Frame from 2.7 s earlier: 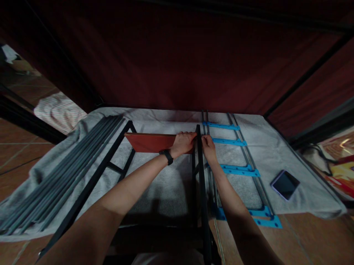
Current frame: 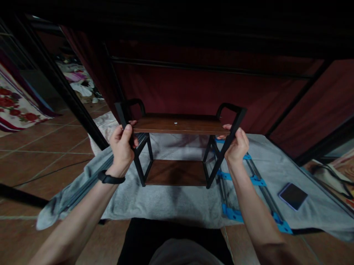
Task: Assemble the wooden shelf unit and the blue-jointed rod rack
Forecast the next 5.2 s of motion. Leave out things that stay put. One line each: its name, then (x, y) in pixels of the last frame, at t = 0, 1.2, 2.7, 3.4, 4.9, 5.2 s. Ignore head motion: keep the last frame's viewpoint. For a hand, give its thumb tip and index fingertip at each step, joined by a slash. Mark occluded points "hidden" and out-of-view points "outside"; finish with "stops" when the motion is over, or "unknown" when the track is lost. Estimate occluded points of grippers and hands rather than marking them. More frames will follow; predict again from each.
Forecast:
wooden shelf unit with black metal frame: (178, 128) (191, 152) (168, 150) stops
left hand: (130, 125)/(133, 124) (143, 165)/(127, 149) (121, 163)/(115, 148) (123, 167)/(105, 156) (122, 174)/(114, 166) (130, 179)/(129, 172)
right hand: (240, 129)/(229, 128) (266, 165)/(255, 158) (238, 161)/(239, 162) (239, 160)/(238, 164) (218, 178)/(220, 169) (212, 181)/(217, 171)

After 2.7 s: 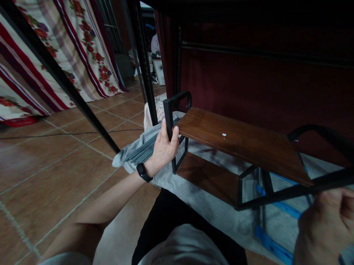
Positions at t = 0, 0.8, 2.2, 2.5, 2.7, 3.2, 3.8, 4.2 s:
wooden shelf unit with black metal frame: (227, 144) (229, 145) (222, 143) (218, 144) (216, 143) (220, 143) (219, 145) (220, 146)
left hand: (176, 141)/(178, 126) (178, 145)/(176, 131) (176, 151)/(170, 141) (177, 156)/(175, 150) (177, 156)/(177, 152) (179, 156)/(177, 152) (179, 157)/(176, 154) (180, 159)/(176, 153)
right hand: (332, 192)/(328, 194) (335, 191)/(324, 195) (276, 196)/(280, 187) (262, 196)/(270, 187) (258, 194)/(259, 189) (264, 196)/(264, 191) (264, 197)/(263, 191) (263, 197)/(265, 189)

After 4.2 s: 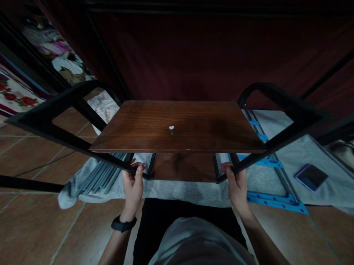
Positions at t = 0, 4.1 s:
left hand: (141, 167)/(135, 162) (109, 143)/(104, 139)
right hand: (229, 169)/(230, 160) (215, 156)/(214, 157)

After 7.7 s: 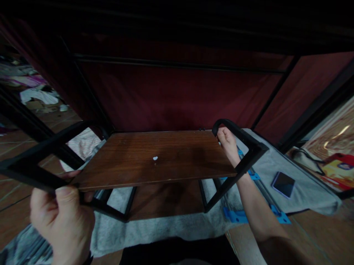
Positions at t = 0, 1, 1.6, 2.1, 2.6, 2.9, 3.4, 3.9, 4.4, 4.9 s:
right hand: (220, 131)/(217, 137) (220, 131)/(215, 136) (220, 132)/(217, 137) (219, 131)/(217, 138) (220, 131)/(217, 135) (220, 132)/(217, 137) (234, 136)/(226, 139) (247, 172)/(244, 172) (249, 168)/(242, 174) (253, 168)/(247, 178)

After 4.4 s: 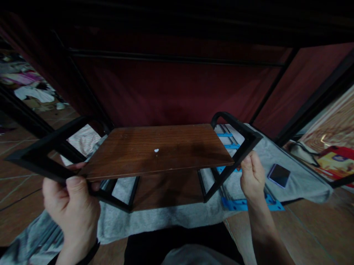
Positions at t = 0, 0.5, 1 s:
left hand: (84, 172)/(82, 167) (47, 188)/(70, 177) (53, 178)/(65, 180)

